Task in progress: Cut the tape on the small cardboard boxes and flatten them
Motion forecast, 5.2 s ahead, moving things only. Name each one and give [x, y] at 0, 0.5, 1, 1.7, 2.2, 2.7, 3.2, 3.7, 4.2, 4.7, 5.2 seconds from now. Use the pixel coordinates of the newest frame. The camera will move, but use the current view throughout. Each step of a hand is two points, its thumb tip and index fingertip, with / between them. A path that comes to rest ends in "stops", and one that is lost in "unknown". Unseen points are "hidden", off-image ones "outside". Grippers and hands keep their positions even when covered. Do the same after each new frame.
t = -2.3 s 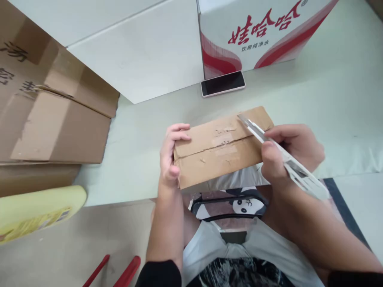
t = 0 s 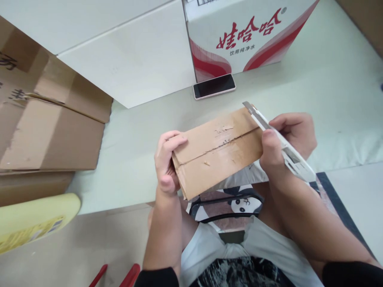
white utility knife: [281, 143] [279, 143] [279, 144] [273, 148] [273, 147] [270, 148] stops
left hand: [161, 183]/[187, 142] [170, 165]/[188, 139] [172, 163]/[187, 140] [169, 159]/[181, 140] [170, 157]/[179, 139] stops
right hand: [264, 133]/[264, 131] [262, 133]/[262, 130] [261, 134]/[261, 131] [255, 137]/[255, 135] [255, 139]/[256, 134] [253, 140]/[256, 135] [252, 139]/[255, 135] [252, 140]/[254, 136] stops

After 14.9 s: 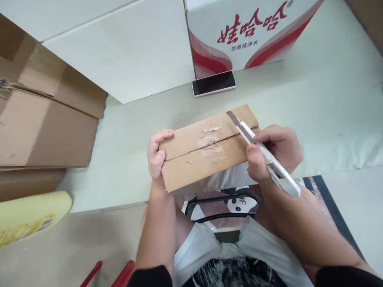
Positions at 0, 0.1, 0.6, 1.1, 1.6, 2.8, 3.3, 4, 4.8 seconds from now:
small brown cardboard box: [207, 147] [207, 146] [208, 144] [214, 136] [214, 134] [221, 137] [174, 101] [200, 107] [204, 107]
white utility knife: [265, 155] [265, 154] [289, 131] [291, 128] [285, 128] [290, 129] [292, 125] [273, 127] [254, 137]
left hand: [162, 151]/[170, 137] [162, 151]/[170, 137] [161, 147]/[169, 135] [165, 138]/[168, 126] [179, 146]/[178, 135] [192, 199]/[183, 137] [125, 152]/[137, 131] [149, 134]/[167, 128] [160, 131]/[175, 129]
right hand: [248, 146]/[251, 144] [250, 146]/[250, 145] [277, 134]/[285, 115] [277, 124]/[275, 123] [271, 123]/[267, 125] [280, 120]/[277, 121] [275, 119]/[283, 114] [244, 132]/[259, 120] [230, 143]/[243, 133]

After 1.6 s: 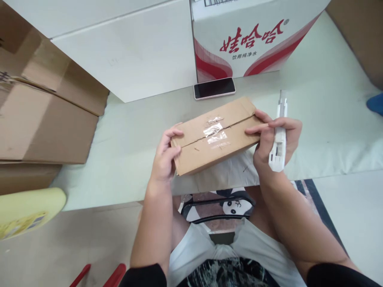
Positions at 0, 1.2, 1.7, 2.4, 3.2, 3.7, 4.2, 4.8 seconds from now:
small brown cardboard box: [215, 136] [221, 138] [177, 102] [202, 109] [206, 110] [175, 86] [213, 97] [225, 110]
white utility knife: [279, 132] [284, 133] [286, 130] [269, 131] [252, 139] [274, 133] [307, 134] [308, 139]
left hand: [181, 146]/[180, 136] [191, 197]/[184, 138] [129, 148]/[141, 130] [151, 133]/[168, 128] [162, 130]/[176, 130] [185, 154]/[139, 142] [209, 163]/[188, 152] [218, 163]/[212, 153]
right hand: [267, 127]/[264, 129] [275, 125]/[272, 126] [271, 124]/[278, 120] [243, 134]/[257, 125] [229, 145]/[242, 136] [257, 127]/[265, 127] [317, 124]/[297, 116] [301, 124]/[284, 128]

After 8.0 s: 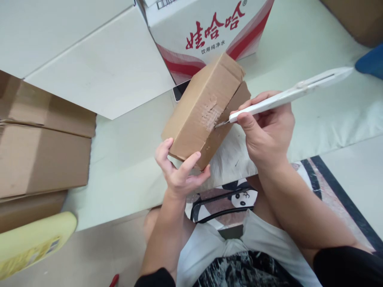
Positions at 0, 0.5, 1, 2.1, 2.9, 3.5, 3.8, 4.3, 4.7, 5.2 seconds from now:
small brown cardboard box: [206, 112] [197, 109] [196, 108] [205, 108] [205, 111] [162, 101] [161, 92] [187, 119] [173, 123] [177, 120]
white utility knife: [284, 96] [318, 97] [279, 113] [282, 110] [306, 98] [261, 100] [243, 109] [239, 122] [232, 127] [245, 124]
left hand: [202, 162]/[199, 155] [197, 162]/[182, 154] [195, 162]/[179, 153] [202, 161]/[190, 152] [202, 163]/[195, 157] [179, 163]/[144, 151] [142, 159]/[135, 140] [146, 146]/[153, 143] [138, 153]/[140, 138] [162, 152]/[148, 138]
right hand: [236, 113]/[251, 107] [281, 93]/[296, 95] [229, 126]/[245, 115] [228, 129]/[237, 116] [253, 106]/[259, 96] [242, 112]/[250, 105] [229, 121]/[234, 118] [222, 139]/[222, 131] [206, 147]/[212, 122] [223, 132]/[220, 116]

